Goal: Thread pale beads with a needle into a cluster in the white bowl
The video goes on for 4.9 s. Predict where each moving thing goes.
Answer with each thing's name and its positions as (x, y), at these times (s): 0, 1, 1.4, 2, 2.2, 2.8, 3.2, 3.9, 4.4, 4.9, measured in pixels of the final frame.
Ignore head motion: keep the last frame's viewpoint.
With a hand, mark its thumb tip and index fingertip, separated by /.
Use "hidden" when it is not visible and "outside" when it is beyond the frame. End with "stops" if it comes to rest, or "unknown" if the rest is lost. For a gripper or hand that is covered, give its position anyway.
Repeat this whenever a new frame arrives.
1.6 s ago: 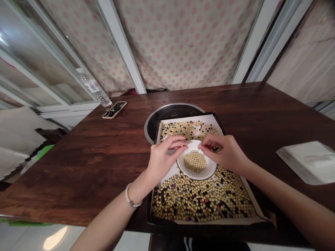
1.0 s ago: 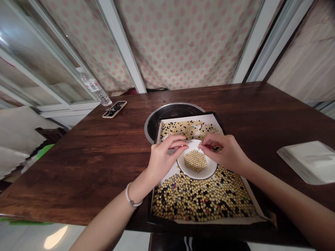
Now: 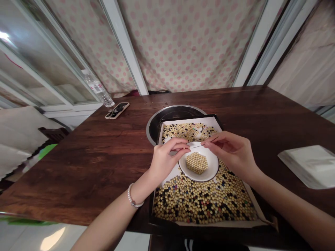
thin dark beading needle and cord with pale beads: (196, 146) (193, 151) (194, 153) stops
left hand: (189, 151)/(189, 145) (189, 152)/(190, 145) (189, 152)/(193, 148) (191, 155)/(194, 153) (191, 154)/(194, 153) (191, 154)/(193, 152) (193, 157)/(195, 156) (193, 157)/(195, 156) (194, 158)/(196, 156) (191, 154)/(193, 153)
right hand: (208, 147)/(209, 146) (203, 161)/(198, 162) (203, 161)/(196, 164) (202, 160)/(196, 160) (202, 159)/(196, 160) (202, 159)/(196, 160) (201, 159)/(195, 161) stops

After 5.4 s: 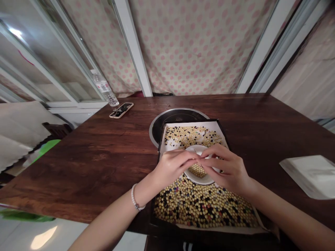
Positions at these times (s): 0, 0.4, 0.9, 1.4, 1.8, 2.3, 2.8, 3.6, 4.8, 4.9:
thin dark beading needle and cord with pale beads: (198, 159) (198, 158) (198, 158) (199, 158) (198, 157) (198, 157) (201, 150) (201, 155) stops
right hand: (205, 164)/(200, 168) (204, 164)/(200, 168) (204, 164)/(200, 167) (205, 165)/(200, 165) (204, 161)/(201, 161) (202, 161)/(199, 161) (212, 153)/(208, 153) (211, 155)/(208, 156) stops

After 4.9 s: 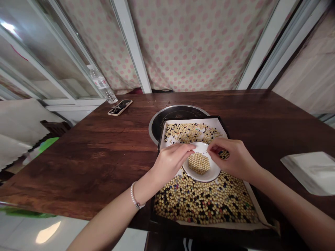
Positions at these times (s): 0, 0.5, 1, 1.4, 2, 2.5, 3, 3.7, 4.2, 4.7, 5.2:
left hand: (192, 154)/(196, 151) (192, 151)/(194, 147) (192, 153)/(193, 148) (193, 151)/(186, 143) (192, 151)/(183, 145) (194, 152)/(185, 145) (193, 151)/(183, 144) (194, 151)/(184, 144) (193, 150)/(192, 137) stops
right hand: (212, 153)/(210, 154) (217, 157)/(215, 155) (216, 167)/(214, 162) (222, 165)/(225, 160) (221, 170)/(223, 165) (218, 169)/(217, 166) (212, 161)/(211, 158) (208, 160)/(205, 160) (210, 159)/(208, 161) (210, 158)/(210, 161) (210, 159)/(211, 162)

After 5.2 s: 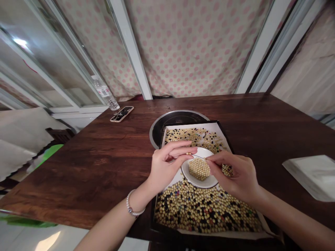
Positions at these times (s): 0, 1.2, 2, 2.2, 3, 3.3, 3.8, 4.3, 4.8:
left hand: (192, 156)/(192, 144) (191, 154)/(190, 140) (188, 155)/(189, 140) (189, 155)/(190, 140) (196, 162)/(197, 151) (201, 172)/(202, 154) (199, 166)/(203, 160) (196, 162)/(200, 157) (196, 160)/(199, 156)
right hand: (210, 165)/(211, 168) (204, 165)/(203, 169) (207, 167)/(207, 171) (206, 167)/(207, 172) (206, 165)/(207, 170) (206, 165)/(206, 172) (206, 165)/(204, 169) (203, 161)/(202, 165) (204, 159)/(203, 160)

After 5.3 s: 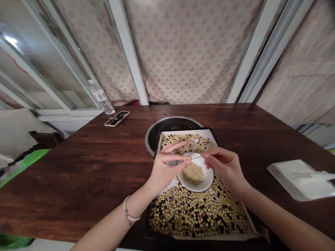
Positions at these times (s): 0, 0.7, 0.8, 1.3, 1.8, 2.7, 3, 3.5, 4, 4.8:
right hand: (202, 159)/(202, 163) (201, 162)/(203, 168) (199, 164)/(202, 170) (200, 161)/(203, 168) (199, 164)/(200, 170) (200, 162)/(199, 161) (201, 163)/(201, 163) (203, 164)/(203, 165) (202, 164)/(202, 165) (200, 163)/(201, 166)

